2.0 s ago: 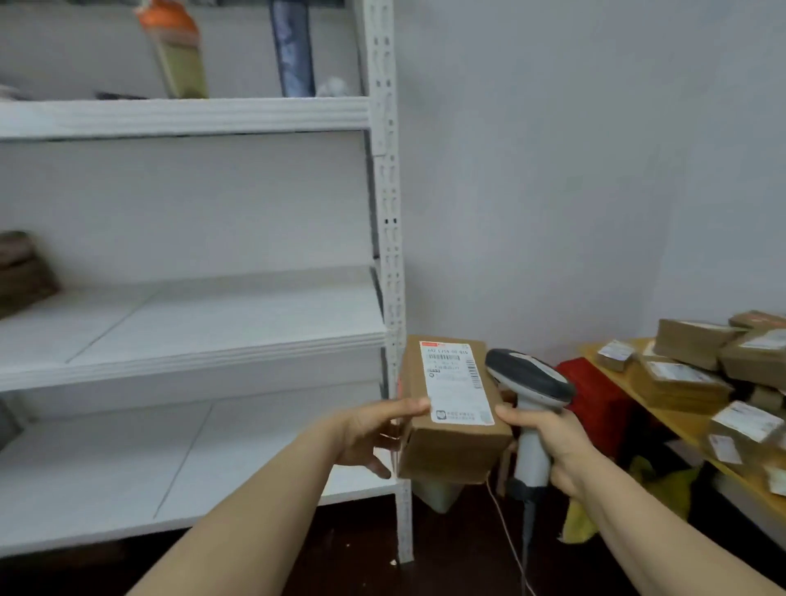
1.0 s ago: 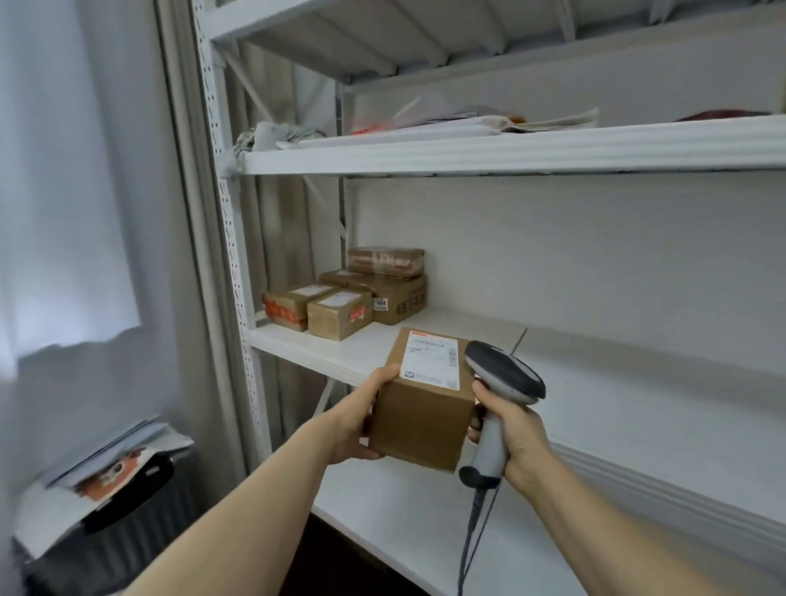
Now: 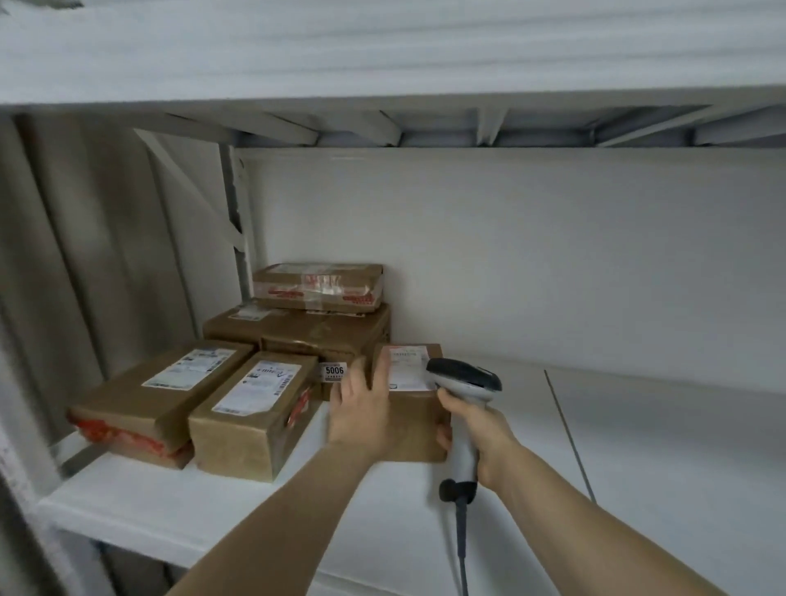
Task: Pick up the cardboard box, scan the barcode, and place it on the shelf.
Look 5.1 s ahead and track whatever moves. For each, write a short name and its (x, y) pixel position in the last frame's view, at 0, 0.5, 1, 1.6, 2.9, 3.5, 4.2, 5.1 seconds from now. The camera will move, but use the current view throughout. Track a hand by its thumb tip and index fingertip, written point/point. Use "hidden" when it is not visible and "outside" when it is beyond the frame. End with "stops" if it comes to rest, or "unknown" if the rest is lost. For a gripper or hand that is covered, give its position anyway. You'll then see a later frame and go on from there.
grey handheld barcode scanner: (464, 401) (471, 391) (511, 395) outside hidden hidden hidden hidden
tall brown cardboard box with white label: (409, 401) (414, 356) (410, 342) stops
left hand: (397, 420)/(378, 350) (407, 385)/(422, 351) (410, 374)/(408, 339) outside unknown
right hand: (432, 393)/(438, 400) (443, 384)/(448, 393) (481, 388)/(484, 397) outside unknown

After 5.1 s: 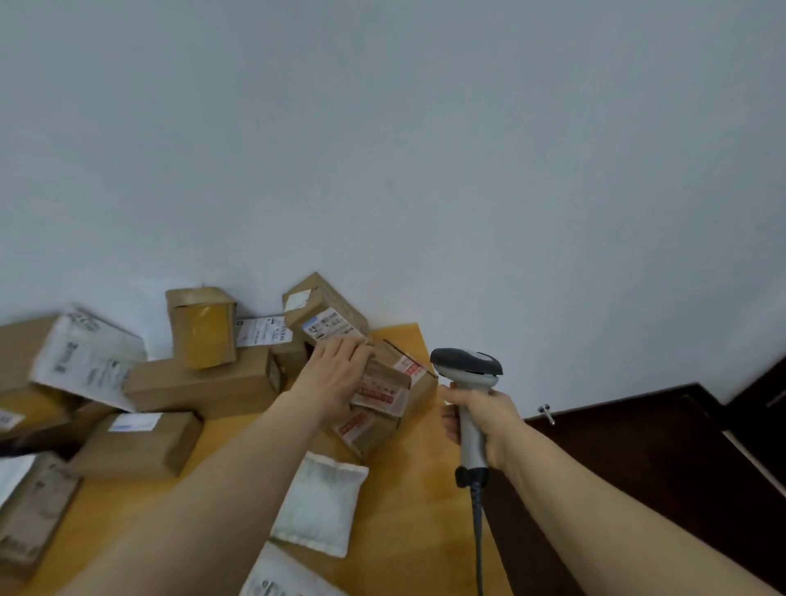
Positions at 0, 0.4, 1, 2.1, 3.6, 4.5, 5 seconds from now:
grey handheld barcode scanner: (468, 386) (424, 427) (300, 483) outside hidden hidden hidden
small cardboard box with red-printed tape: (377, 386) (334, 448) (164, 520) outside hidden hidden hidden
left hand: (365, 403)/(373, 344) (295, 532)/(293, 456) outside/(70, 552) outside unknown
right hand: (436, 395)/(444, 401) (373, 429)/(378, 427) (189, 587)/(244, 472) outside unknown

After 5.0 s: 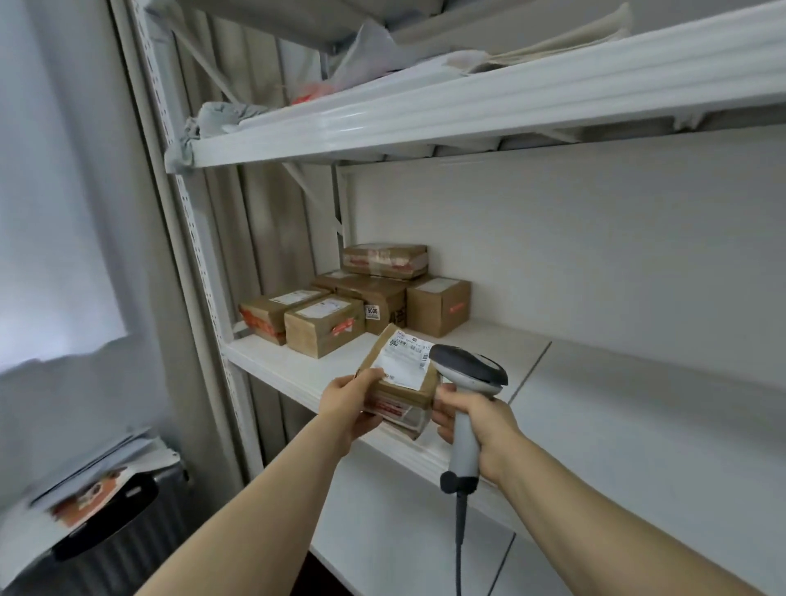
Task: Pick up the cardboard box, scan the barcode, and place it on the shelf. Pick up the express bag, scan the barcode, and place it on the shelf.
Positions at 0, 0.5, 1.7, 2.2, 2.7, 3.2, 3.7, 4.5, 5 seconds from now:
grey handheld barcode scanner: (467, 391) (396, 336) (523, 382) hidden hidden hidden hidden hidden hidden
small cardboard box with red-printed tape: (400, 379) (329, 327) (332, 322) hidden hidden hidden hidden hidden hidden
left hand: (385, 370)/(369, 381) (331, 324)/(329, 337) (487, 374)/(507, 347) unknown
right hand: (430, 394)/(435, 394) (374, 337)/(378, 340) (494, 375)/(496, 380) unknown

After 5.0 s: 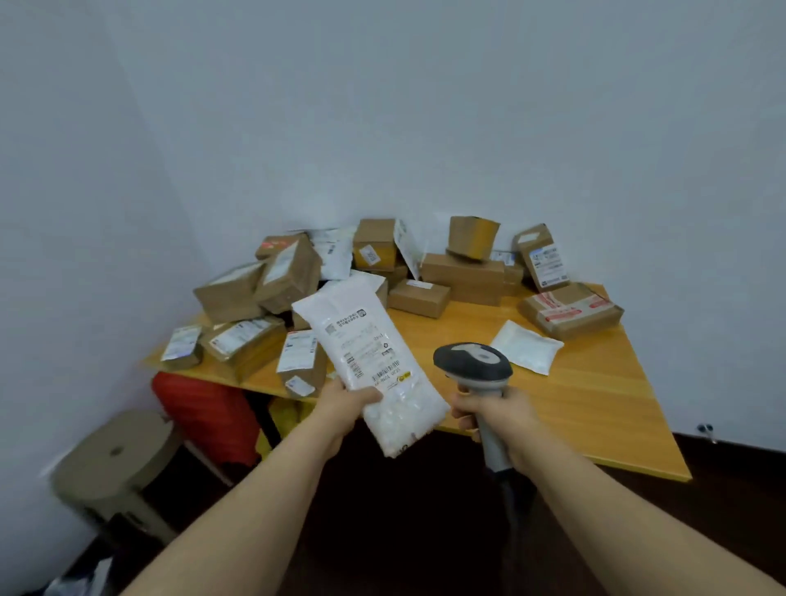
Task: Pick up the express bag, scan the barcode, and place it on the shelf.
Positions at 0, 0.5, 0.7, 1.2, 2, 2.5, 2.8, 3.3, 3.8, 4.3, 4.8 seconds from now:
grey handheld barcode scanner: (478, 381) (218, 512) (141, 559) (101, 570) (86, 574) (69, 574) (89, 535) outside hidden outside outside
long white express bag: (371, 364) (112, 489) (3, 540) outside outside outside outside hidden hidden outside outside
left hand: (379, 398)/(374, 379) (87, 502)/(75, 480) outside outside outside outside outside unknown
right hand: (448, 400)/(455, 395) (181, 585)/(203, 571) outside outside outside outside outside/(62, 589) outside unknown

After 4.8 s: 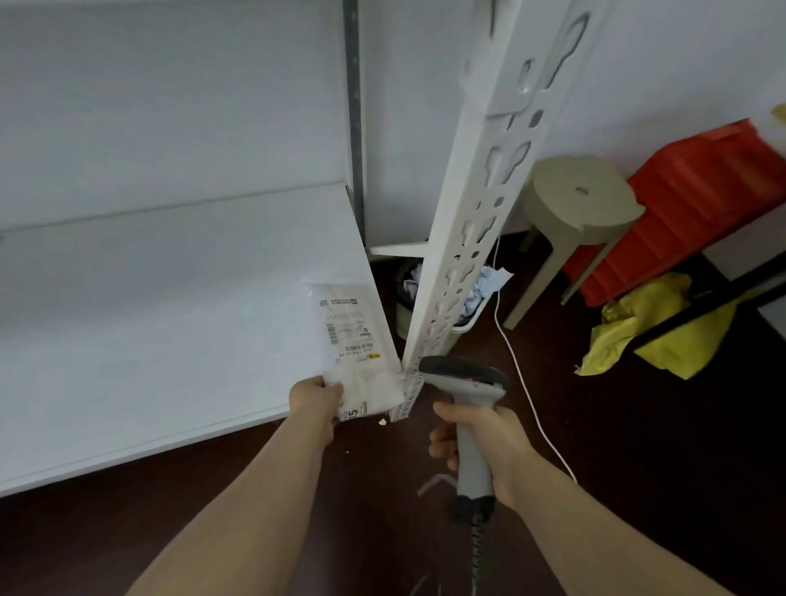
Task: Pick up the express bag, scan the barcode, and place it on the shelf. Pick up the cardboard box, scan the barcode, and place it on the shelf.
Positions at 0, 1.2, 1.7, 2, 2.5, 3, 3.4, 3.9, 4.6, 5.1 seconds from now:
long white express bag: (354, 350) outside stops

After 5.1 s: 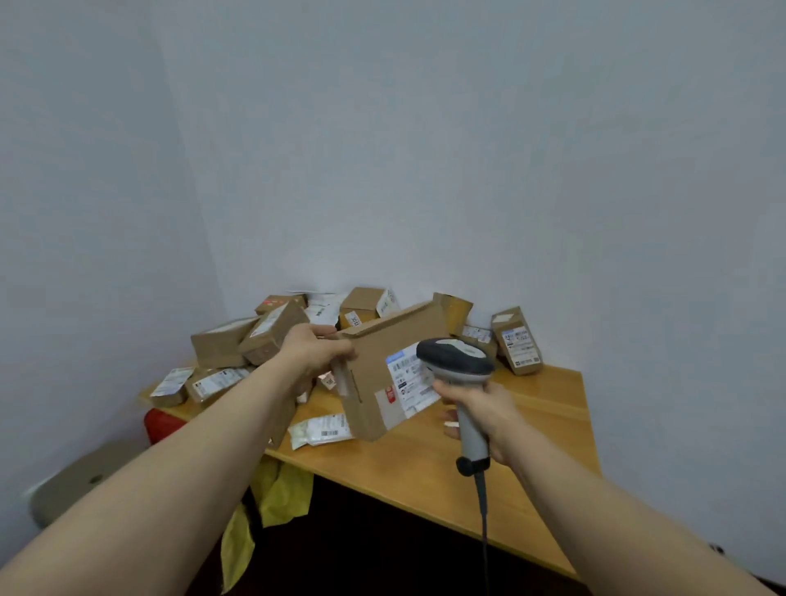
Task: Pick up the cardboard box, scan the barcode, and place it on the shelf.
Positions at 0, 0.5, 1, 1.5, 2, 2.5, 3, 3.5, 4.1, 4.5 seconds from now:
grey handheld barcode scanner: (459, 377) (426, 394) (419, 391) (404, 392) (357, 416) outside hidden hidden hidden hidden
flat cardboard box with red-printed tape: (392, 369) (332, 374) (321, 380) (309, 390) (260, 406) outside hidden hidden hidden hidden
left hand: (356, 355)/(338, 335) (300, 356)/(277, 336) (287, 358)/(264, 340) (270, 364)/(259, 354) (201, 435)/(223, 419) outside unknown
right hand: (428, 384)/(441, 387) (403, 426)/(416, 424) (397, 427)/(410, 423) (379, 426)/(391, 423) (315, 436)/(336, 430) outside unknown

